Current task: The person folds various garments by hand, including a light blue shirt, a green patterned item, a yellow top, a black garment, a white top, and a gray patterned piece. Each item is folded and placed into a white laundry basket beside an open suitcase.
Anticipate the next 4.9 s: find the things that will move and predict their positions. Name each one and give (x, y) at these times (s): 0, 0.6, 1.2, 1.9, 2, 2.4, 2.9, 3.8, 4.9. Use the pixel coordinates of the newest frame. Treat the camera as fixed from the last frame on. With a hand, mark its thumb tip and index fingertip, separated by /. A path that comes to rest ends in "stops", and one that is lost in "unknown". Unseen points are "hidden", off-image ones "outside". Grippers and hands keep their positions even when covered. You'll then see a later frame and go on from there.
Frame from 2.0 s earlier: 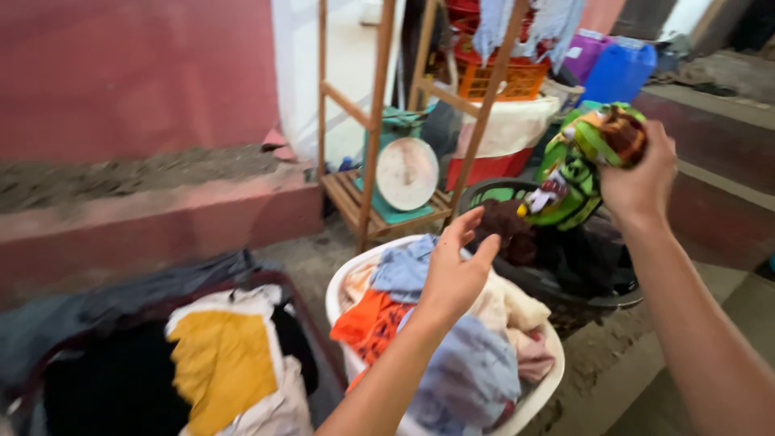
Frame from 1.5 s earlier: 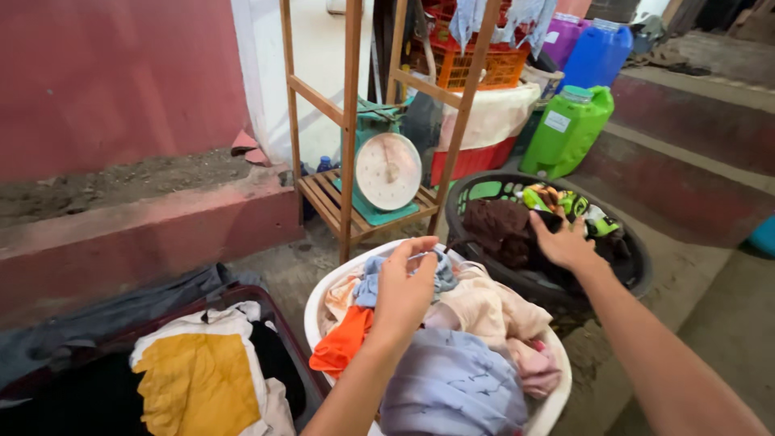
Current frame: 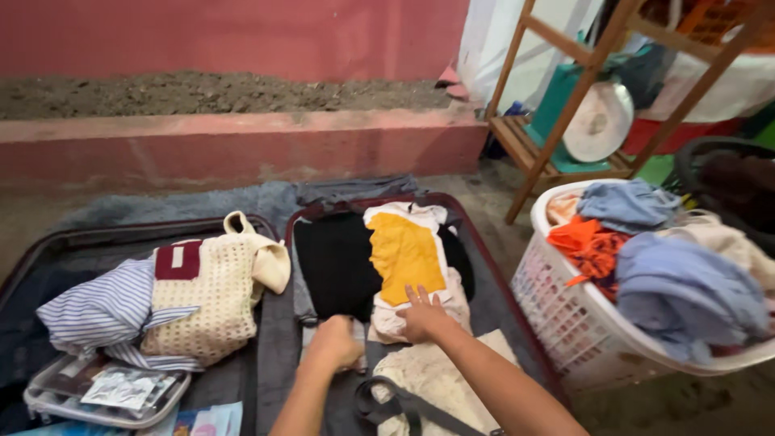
yellow top: (404, 256) (404, 256) (406, 256) (412, 359) (408, 358) (395, 357) (428, 385) (387, 384) (421, 375)
left hand: (362, 356)/(343, 322) (361, 351)/(339, 327) (362, 360)/(349, 347) (395, 315)/(395, 318) (385, 304)/(386, 312) (381, 305)/(385, 309) (394, 332)/(398, 314) (370, 332)/(369, 310) (396, 336)/(402, 341)
right hand: (400, 334)/(396, 313) (413, 327)/(399, 303) (410, 312)/(417, 307) (416, 274)/(416, 273) (426, 257)/(426, 259) (425, 287)/(428, 298) (420, 351)/(413, 333) (418, 332)/(413, 325) (446, 319)/(442, 305)

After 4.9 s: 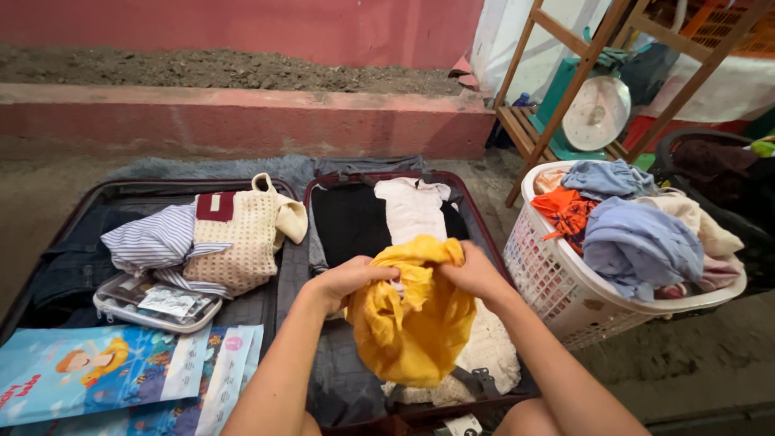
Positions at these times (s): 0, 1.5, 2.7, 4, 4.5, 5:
yellow top: (413, 310) (382, 303) (389, 291) (395, 233) (424, 229) (421, 232)
left hand: (395, 271)/(400, 278) (379, 241)/(393, 255) (339, 284)/(289, 254) (372, 217)/(398, 198) (403, 209)/(401, 202) (420, 216)/(441, 213)
right hand: (438, 264)/(436, 255) (434, 248)/(437, 242) (444, 233)/(440, 249) (427, 205)/(398, 209) (434, 213)/(439, 225) (398, 256)/(427, 205)

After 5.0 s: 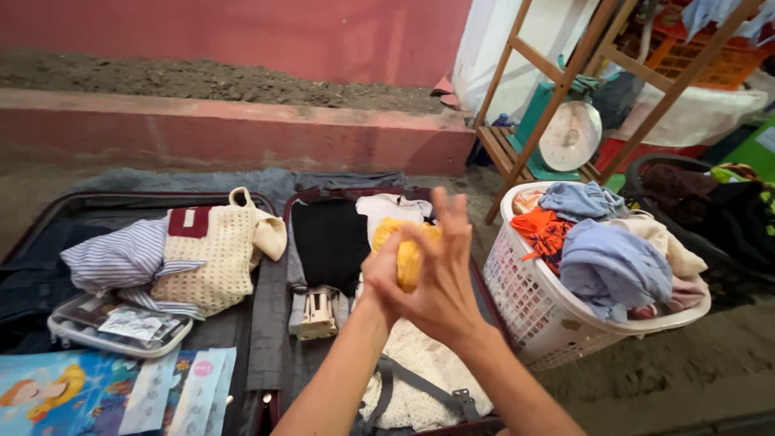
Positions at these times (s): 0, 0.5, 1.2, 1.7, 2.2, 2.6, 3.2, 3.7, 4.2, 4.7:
yellow top: (403, 251) (516, 221) (540, 214) (558, 208) stops
black garment: (329, 242) (329, 242) (329, 242) (329, 242) (329, 242) (329, 242) (329, 242) (314, 247) (344, 369) (380, 364)
left hand: (402, 234)/(423, 231) (472, 227)/(453, 209) (496, 268)/(491, 251) (457, 266)/(451, 252) (324, 258)/(323, 254) (315, 277)/(306, 271) (314, 295)/(303, 284) (323, 306)/(321, 267) (360, 305)/(362, 288) (382, 325)/(378, 304)
right hand: (380, 276)/(409, 225) (502, 244)/(519, 212) (532, 228)/(560, 208) (550, 210)/(565, 197) (381, 273)/(391, 278) (355, 261)/(368, 254) (343, 279)/(354, 271) (331, 305)/(332, 286) (383, 298)/(386, 286) (405, 263)/(412, 259)

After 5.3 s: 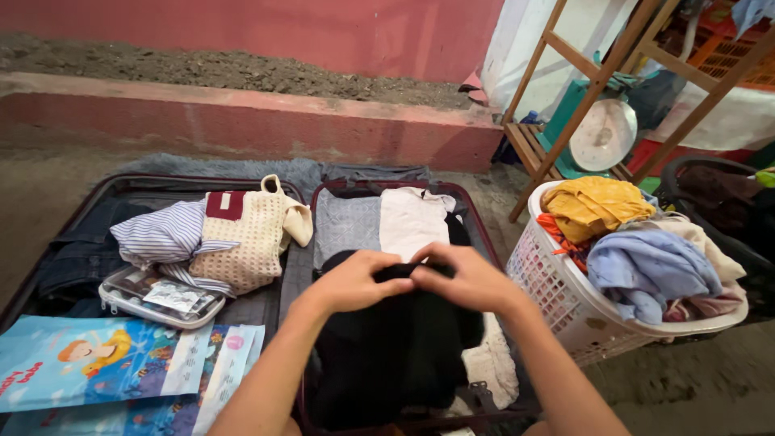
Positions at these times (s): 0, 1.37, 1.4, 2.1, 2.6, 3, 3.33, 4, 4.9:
black garment: (390, 339) (412, 339) (410, 339) (399, 326) (396, 328) (419, 322) (407, 330) (409, 329) (378, 333)
left hand: (404, 288)/(401, 276) (428, 275)/(433, 266) (428, 275)/(433, 266) (398, 305)/(388, 285) (400, 264)/(395, 267) (410, 305)/(418, 288) (417, 280)/(423, 277) (405, 268)/(402, 275) (396, 297)/(407, 283)
right hand: (420, 276)/(422, 266) (408, 276)/(401, 287) (407, 276)/(402, 291) (423, 288)/(410, 292) (416, 277)/(420, 273) (431, 254)/(436, 230) (405, 282)/(412, 245) (407, 290)/(416, 264) (405, 323)/(400, 320)

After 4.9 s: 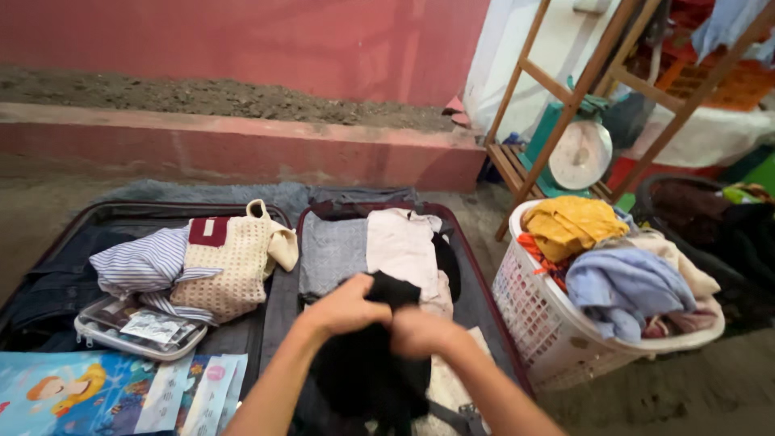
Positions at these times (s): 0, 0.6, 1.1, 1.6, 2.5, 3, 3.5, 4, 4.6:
black garment: (373, 354) (387, 348) (372, 330) (384, 309) (375, 286) (399, 263) (438, 258) (471, 253) outside
left hand: (390, 317)/(401, 303) (412, 320)/(405, 296) (382, 309)/(382, 272) (364, 257)/(364, 249) (389, 278)/(400, 252) (355, 243)/(372, 233) (415, 238)/(412, 234) (448, 227)/(450, 222) (668, 204)/(641, 184)
right hand: (401, 343)/(396, 340) (394, 320)/(388, 316) (422, 283)/(417, 278) (425, 297)/(420, 293) (449, 249)/(414, 269) (437, 234)/(414, 238) (464, 229)/(439, 225) (504, 231)/(474, 228) outside

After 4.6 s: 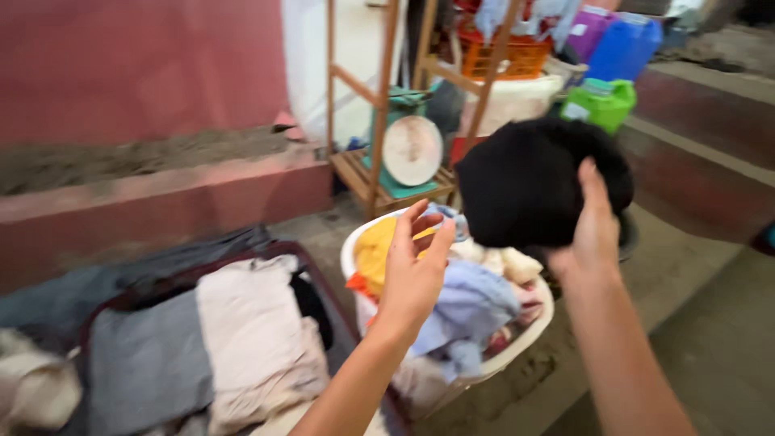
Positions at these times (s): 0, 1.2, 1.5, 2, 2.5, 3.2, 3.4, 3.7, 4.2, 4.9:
white top: (252, 327) (252, 327) (252, 327) (252, 327) (248, 325) (209, 411) outside outside outside outside
left hand: (449, 226)/(428, 203) (431, 176)/(438, 171) (311, 218)/(320, 213) (186, 337)/(187, 331) (150, 399)/(159, 395) (172, 432)/(184, 432) (185, 435)/(202, 417) outside (100, 423)/(115, 413) outside
right hand: (588, 162)/(552, 151) (492, 196)/(517, 177) (356, 218)/(368, 203) (276, 344)/(287, 350) (275, 365)/(293, 355) outside outside/(203, 421) (208, 420)/(215, 418) outside (266, 345)/(257, 350)

